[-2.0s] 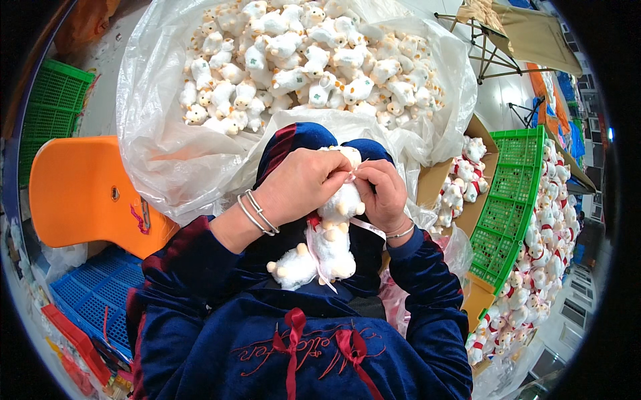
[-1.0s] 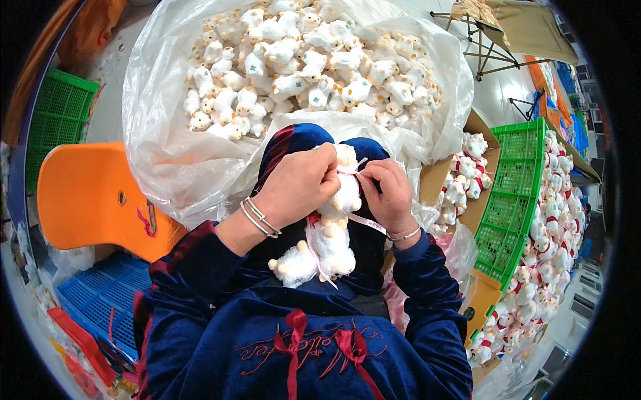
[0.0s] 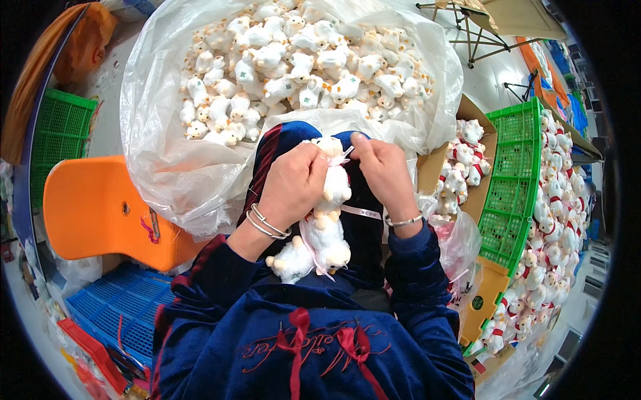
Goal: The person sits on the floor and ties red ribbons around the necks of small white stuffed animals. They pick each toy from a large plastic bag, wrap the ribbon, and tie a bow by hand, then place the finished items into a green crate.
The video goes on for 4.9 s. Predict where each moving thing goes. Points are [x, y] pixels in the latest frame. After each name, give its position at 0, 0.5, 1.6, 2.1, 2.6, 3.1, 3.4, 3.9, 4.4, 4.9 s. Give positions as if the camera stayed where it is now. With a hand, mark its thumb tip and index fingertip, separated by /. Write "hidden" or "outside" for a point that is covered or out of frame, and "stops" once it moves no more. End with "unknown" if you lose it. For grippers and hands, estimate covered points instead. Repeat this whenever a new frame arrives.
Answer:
right hand: [354, 138]/[358, 160] [360, 158]/[361, 157] [348, 156]/[351, 161] [354, 154]/[355, 157] [350, 172]/[354, 161] [342, 160]/[344, 166] [344, 155]/[344, 166] [343, 166]/[339, 159] [349, 163]/[344, 159] [343, 156]/[346, 164]

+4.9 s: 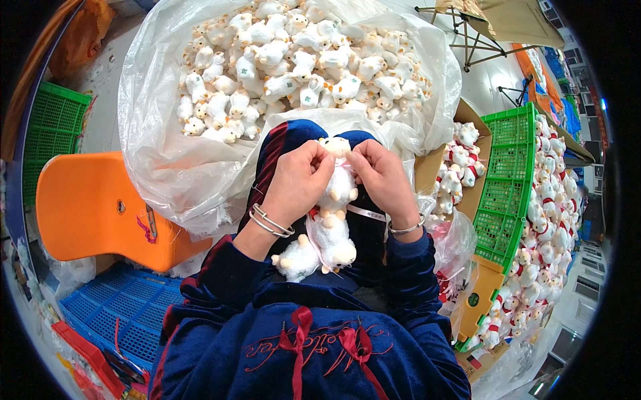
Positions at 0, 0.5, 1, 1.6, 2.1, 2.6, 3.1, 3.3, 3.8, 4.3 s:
white plush alpaca: [339, 176] [338, 179] [336, 179] [336, 177] [332, 171] [428, 150] [489, 146] stops
white plush alpaca: [335, 240] [335, 240] [335, 240] [335, 240] [335, 240] [335, 240] [335, 240] [338, 234] [362, 219] [378, 234]
red scarf with pink ribbon ties: [314, 213] [314, 213] [314, 213] [314, 213] [314, 213] [314, 213] [314, 213] [314, 213] [346, 181] [350, 174]
pink ribbon bow: [340, 162] [340, 163] [339, 165] [340, 158] [335, 163] [436, 142] hidden hidden hidden hidden
left hand: [332, 159]/[325, 163] [326, 156]/[322, 167] [329, 175]/[321, 183] [335, 159]/[320, 171] [332, 188]/[316, 162] [334, 181]/[334, 159] [307, 165]/[308, 159] [300, 170]/[302, 166] [311, 187]/[314, 184] [338, 197]/[333, 159]
right hand: [349, 155]/[351, 163] [353, 150]/[351, 164] [348, 152]/[347, 164] [346, 152]/[349, 160] [340, 194]/[347, 171] [409, 174]/[430, 154] [400, 212]/[402, 202] [351, 234]/[362, 224] [371, 239]/[371, 189] [395, 242]/[361, 196]

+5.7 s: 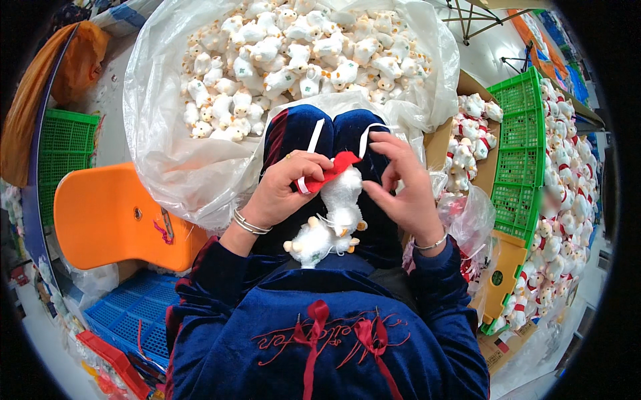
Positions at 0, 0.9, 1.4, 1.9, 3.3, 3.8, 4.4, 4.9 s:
white plush alpaca: [342, 200] [342, 200] [341, 197] [342, 199] [343, 200] [353, 199] [353, 198] [351, 191]
red scarf with pink ribbon ties: [333, 168] [353, 189] [344, 202] [343, 205] [322, 197] [329, 201] [374, 206] [326, 205]
left hand: [320, 188]/[317, 180] [341, 166]/[351, 164] [321, 212]/[328, 207] [320, 215]/[333, 199] [343, 209]/[334, 193] [335, 205]/[337, 199] [333, 207]/[330, 205] [344, 207]/[337, 190]
right hand: [367, 185]/[374, 148] [366, 179]/[363, 187] [361, 211]/[357, 202] [360, 216]/[356, 196] [361, 201]/[365, 200] [353, 215]/[353, 192] [345, 209]/[347, 188] [347, 199]/[353, 181]

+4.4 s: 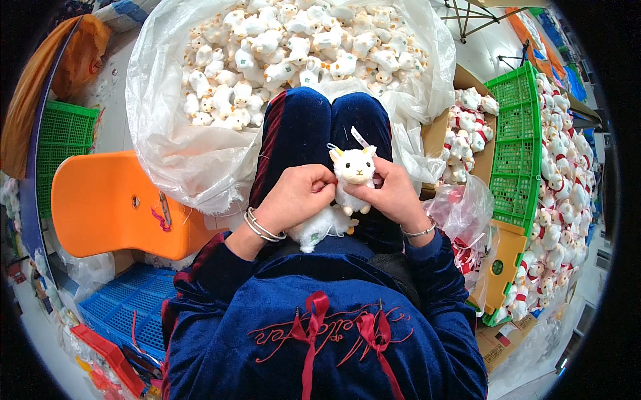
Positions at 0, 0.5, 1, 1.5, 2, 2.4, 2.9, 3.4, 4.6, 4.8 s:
white plush alpaca: [354, 179] [352, 172] [344, 169] [345, 167] [332, 158] [333, 159] [328, 158] [330, 162] [333, 159] [335, 158]
red scarf with pink ribbon ties: [376, 181] [329, 182] [362, 172] [357, 167] [338, 148] [337, 148] [328, 152] [326, 142] [332, 148] [335, 147]
left hand: [333, 189]/[330, 187] [345, 188]/[337, 172] [338, 177]/[319, 172] [340, 179]/[324, 179] [328, 153]/[323, 152] [333, 154]/[328, 153] [327, 142]/[327, 151] [329, 151]/[327, 148] [330, 157]/[328, 149] [331, 152]/[329, 144]
right hand: [346, 189]/[348, 170] [347, 179]/[353, 163] [371, 171]/[373, 173] [356, 169]/[359, 168] [343, 151]/[345, 147] [341, 150]/[344, 147] [332, 154]/[329, 149] [331, 125]/[323, 116] [362, 152]/[354, 151] [371, 177]/[364, 180]

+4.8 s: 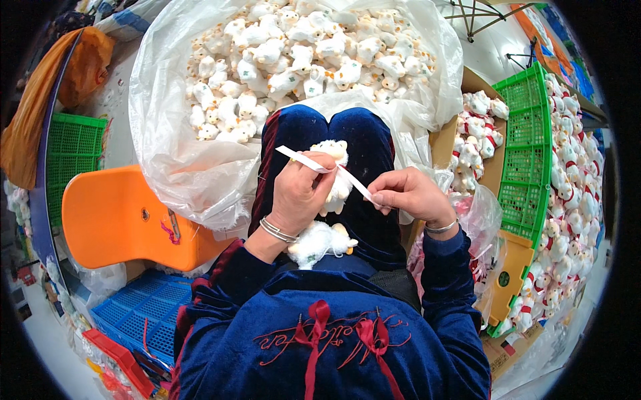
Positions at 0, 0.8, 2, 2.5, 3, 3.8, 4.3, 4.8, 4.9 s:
red scarf with pink ribbon ties: [337, 167] [333, 167] [327, 173] [325, 179] [325, 180] [339, 178] stops
left hand: [333, 171]/[330, 164] [331, 170]/[328, 165] [326, 182]/[321, 178] [315, 174]/[317, 169] [301, 171]/[327, 188] [330, 188]/[326, 184] [334, 186]/[331, 184] stops
right hand: [372, 197]/[366, 199] [332, 168]/[340, 162] [356, 152]/[355, 162] [331, 182]/[337, 166] [333, 180]/[332, 170] [342, 181]/[343, 174] stops

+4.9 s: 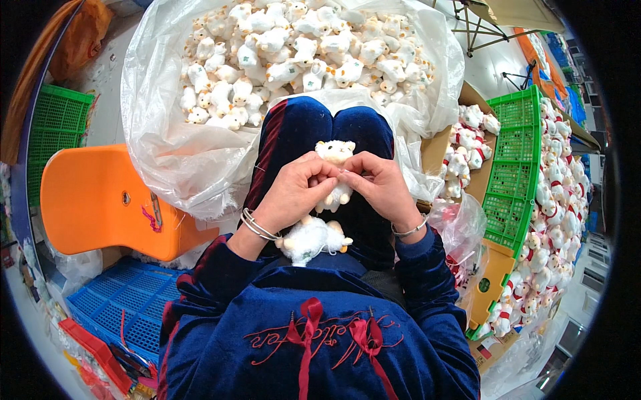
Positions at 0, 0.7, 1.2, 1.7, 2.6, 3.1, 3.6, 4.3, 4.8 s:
red scarf with pink ribbon ties: [340, 173] [348, 168] [352, 169] [353, 166] [352, 170] [352, 167] [354, 164] [349, 169] [353, 162]
left hand: [335, 182]/[335, 179] [343, 173]/[345, 169] [342, 172]/[343, 168] [344, 172]/[344, 168] [343, 171]/[347, 167] [347, 169]/[346, 167] stops
right hand: [340, 176]/[344, 170] [360, 159]/[352, 164] [416, 146]/[401, 169] [362, 159]/[358, 159] [354, 174]/[352, 162] [357, 173]/[350, 161] [360, 164]/[364, 162] [354, 163]/[359, 162] [352, 165]/[354, 161]

